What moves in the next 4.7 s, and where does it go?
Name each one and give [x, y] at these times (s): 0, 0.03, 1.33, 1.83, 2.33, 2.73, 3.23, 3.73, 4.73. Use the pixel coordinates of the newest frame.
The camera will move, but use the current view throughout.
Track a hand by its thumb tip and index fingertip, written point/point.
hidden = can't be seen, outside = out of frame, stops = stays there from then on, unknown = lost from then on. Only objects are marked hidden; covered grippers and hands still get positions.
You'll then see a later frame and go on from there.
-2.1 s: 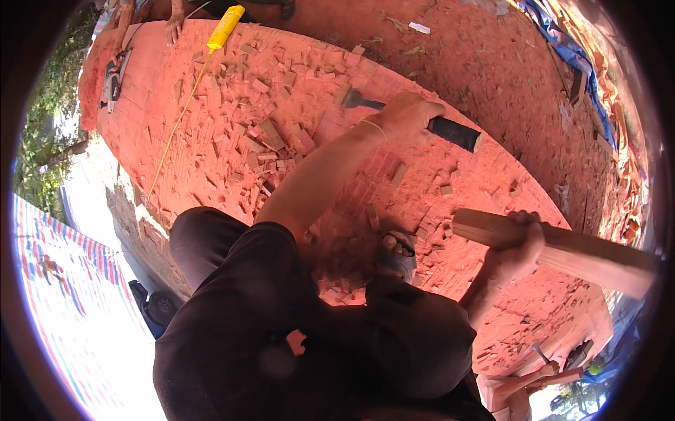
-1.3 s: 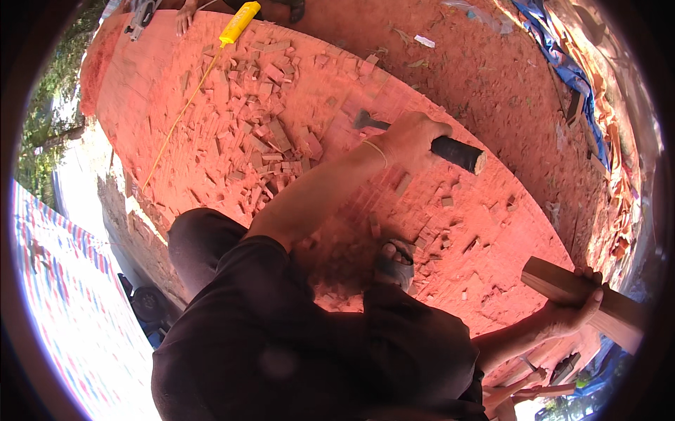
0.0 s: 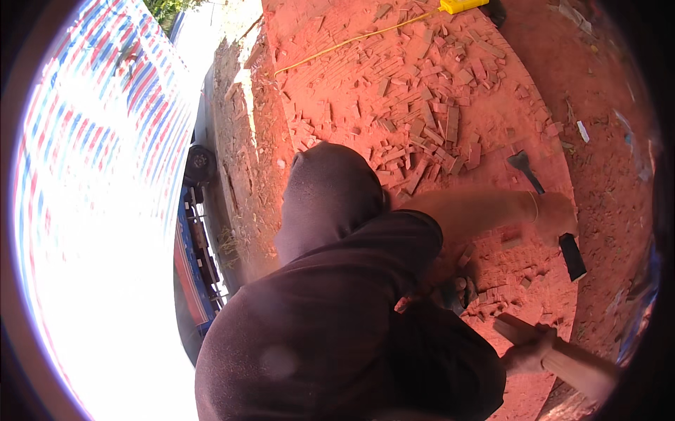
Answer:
wide steel chisel with black-wrapped handle: [553, 215] [553, 214] [514, 171] [420, 135] [332, 127] [307, 147] [329, 160] [519, 66] [420, 111]
long wooden beam mallet: [559, 356] [564, 313] [520, 296] [527, 297] [538, 278] [399, 205] [587, 167] [522, 242] [525, 265]
left hand: [552, 242]/[561, 237] [551, 242]/[560, 237] [510, 189]/[526, 186] [425, 163]/[442, 155] [351, 140]/[352, 134] [324, 155]/[319, 152] [352, 172]/[352, 164] [541, 85]/[526, 68] [434, 108]/[437, 112]
right hand: [554, 331]/[555, 330] [542, 324]/[545, 324] [476, 317]/[482, 320] [488, 318]/[494, 319] [503, 305]/[507, 311] [406, 226]/[426, 216] [577, 162]/[587, 173] [506, 260]/[499, 270] [509, 283]/[496, 291]

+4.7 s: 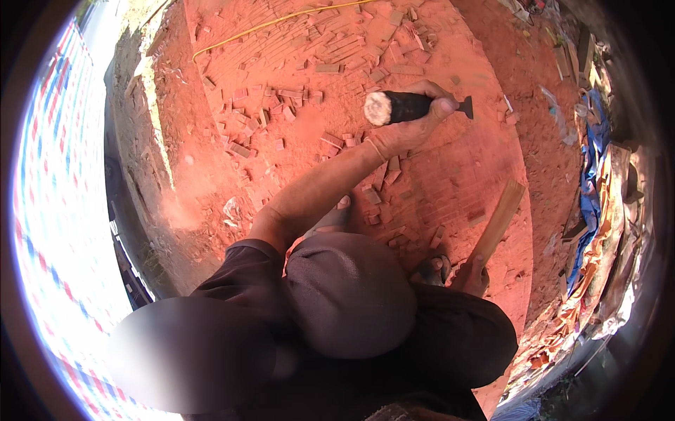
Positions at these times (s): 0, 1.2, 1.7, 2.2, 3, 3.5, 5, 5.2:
wide steel chisel with black-wrapped handle: [417, 106] [266, 127] [396, 222] [375, 159] [390, 117] [376, 104] [376, 89] [377, 96]
long wooden beam mallet: [491, 237] [485, 241] [479, 242] [479, 239] [427, 239] [446, 263] [378, 277] [349, 332]
left hand: [439, 106]/[433, 108] [302, 114]/[286, 122] [400, 246]/[404, 235] [382, 184]/[403, 176] [394, 132]/[424, 128] [382, 122]/[411, 119] [378, 107]/[410, 103] [379, 111]/[409, 105]
right hand: [482, 254]/[468, 263] [475, 256]/[460, 265] [467, 255]/[455, 262] [467, 257]/[455, 260] [415, 275]/[432, 280] [417, 282]/[417, 296] [352, 276]/[346, 290] [346, 321]/[326, 323]

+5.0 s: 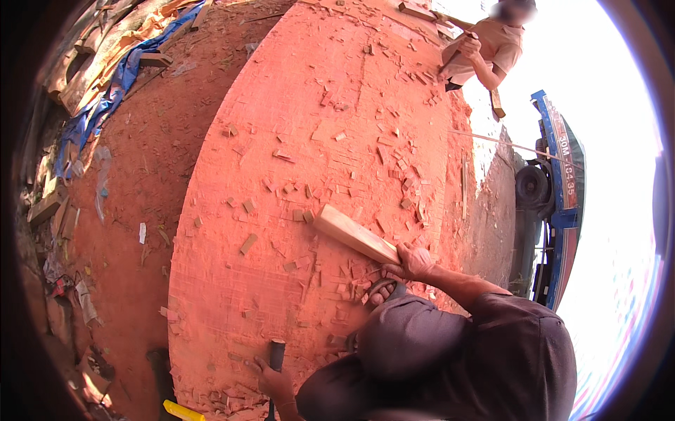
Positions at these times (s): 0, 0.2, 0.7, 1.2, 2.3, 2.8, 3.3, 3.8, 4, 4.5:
wide steel chisel with black-wrapped handle: [274, 384] [275, 378] [276, 377] [276, 371] [309, 353] [323, 231] [321, 233] [306, 224] [299, 226] [292, 222]
long wooden beam mallet: [367, 242] [427, 206] [330, 240] [388, 148] [383, 205] [386, 188] [382, 185] [382, 180] [382, 183] [427, 67]
left hand: [278, 369]/[252, 358] [279, 366]/[253, 356] [279, 362]/[255, 353] [275, 359]/[258, 353] [325, 334]/[312, 332] [332, 210]/[326, 210] [329, 208]/[319, 211] [315, 199]/[306, 205] [309, 201]/[299, 207] [303, 191]/[291, 204]
right hand: [387, 268]/[400, 253] [422, 223]/[437, 229] [368, 255]/[379, 234] [405, 182]/[416, 177] [398, 236]/[406, 217] [398, 227]/[396, 212] [400, 225]/[397, 212] [403, 223]/[402, 210] [404, 222]/[404, 210] [418, 91]/[411, 82]

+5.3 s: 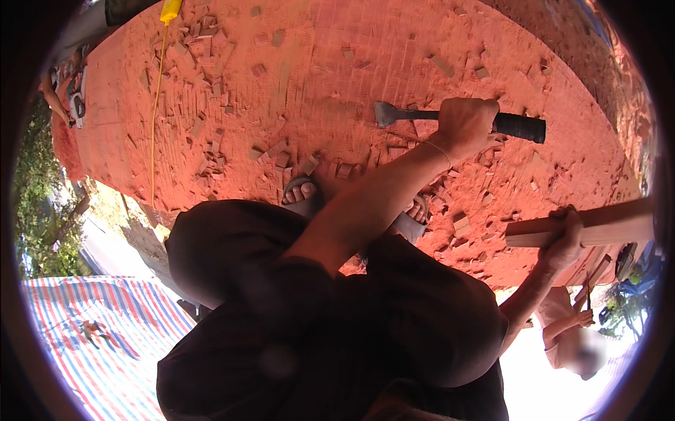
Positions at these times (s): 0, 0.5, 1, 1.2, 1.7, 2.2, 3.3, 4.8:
wide steel chisel with black-wrapped handle: [462, 119] [456, 121] [453, 159] [456, 166] [460, 170] [460, 164] [451, 157] [443, 174]
long wooden beam mallet: [585, 226] [587, 219] [590, 253] [600, 291] [585, 308] [588, 318] [567, 272] [506, 215]
left hand: [496, 131]/[486, 120] [486, 135]/[481, 123] [477, 185]/[479, 167] [476, 192]/[478, 172] [476, 193]/[479, 177] [481, 184]/[479, 172] [470, 177]/[472, 161] [461, 187]/[459, 175]
right hand: [572, 213]/[572, 209] [574, 209]/[571, 207] [567, 250]/[563, 244] [605, 283]/[608, 264] [589, 296]/[591, 279] [584, 288]/[589, 280] [542, 268]/[546, 263] [474, 268]/[487, 265]

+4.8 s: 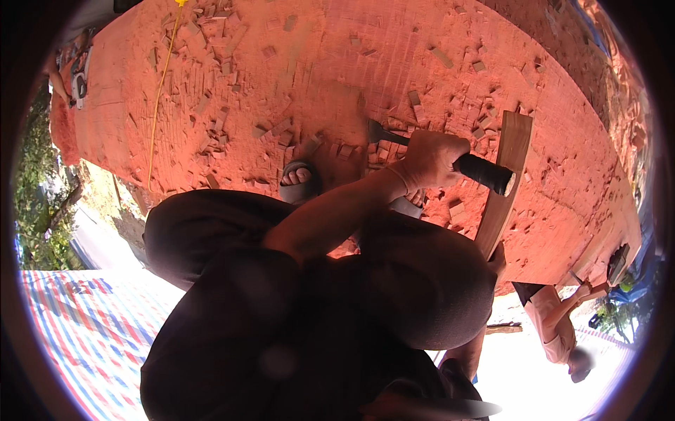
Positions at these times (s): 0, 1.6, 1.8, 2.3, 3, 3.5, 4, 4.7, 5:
wide steel chisel with black-wrapped handle: [441, 156] [443, 138] [441, 135] [434, 129] [425, 126] [427, 131] [442, 111] stops
long wooden beam mallet: [501, 200] [570, 275] [545, 206] [520, 196] [574, 280] [542, 219] [594, 300] [604, 270] [529, 185]
left hand: [458, 169]/[457, 156] [466, 156]/[473, 139] [460, 154]/[460, 144] [458, 147]/[456, 138] [451, 146]/[445, 134] [453, 146]/[452, 136] [465, 124]/[460, 115] [465, 130]/[459, 115] [465, 124]/[459, 112]
right hand: [471, 252]/[483, 249] [536, 254]/[540, 247] [500, 257]/[506, 256] [480, 248]/[488, 248] [556, 268]/[553, 265] [494, 248]/[498, 249] [598, 291]/[597, 278] [608, 256]/[604, 243] [494, 226]/[500, 227]

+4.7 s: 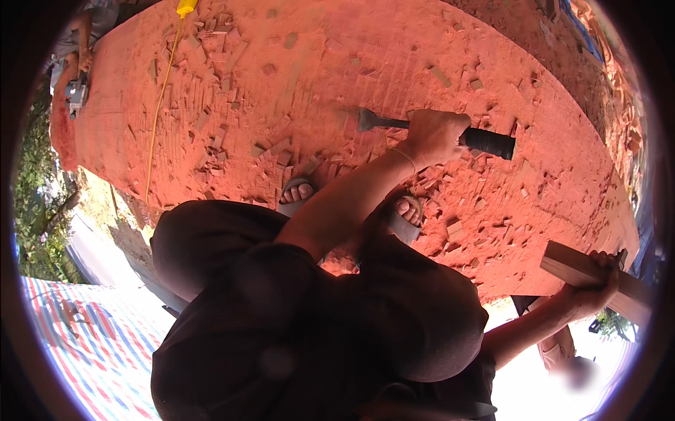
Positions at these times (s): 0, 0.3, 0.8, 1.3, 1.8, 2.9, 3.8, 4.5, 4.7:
wide steel chisel with black-wrapped handle: [438, 131] [436, 129] [387, 117] [432, 130] [430, 128] [424, 126] [427, 157] [421, 161] [419, 156]
long wooden beam mallet: [601, 281] [526, 201] [479, 176] [605, 311] [588, 243] [547, 226] [571, 266] [581, 285] [584, 294]
left hand: [463, 149]/[457, 134] [463, 143]/[456, 131] [425, 128]/[420, 119] [455, 145]/[452, 135] [455, 140]/[450, 131] [447, 137]/[444, 128] [445, 173]/[444, 162] [441, 178]/[439, 164] [441, 175]/[436, 162]
right hand: [605, 267]/[601, 254] [491, 243]/[497, 244] [463, 233]/[469, 229] [619, 308]/[619, 292] [556, 253]/[559, 248] [510, 253]/[514, 248] [548, 266]/[547, 262] [560, 281]/[559, 273] [586, 275]/[582, 264]

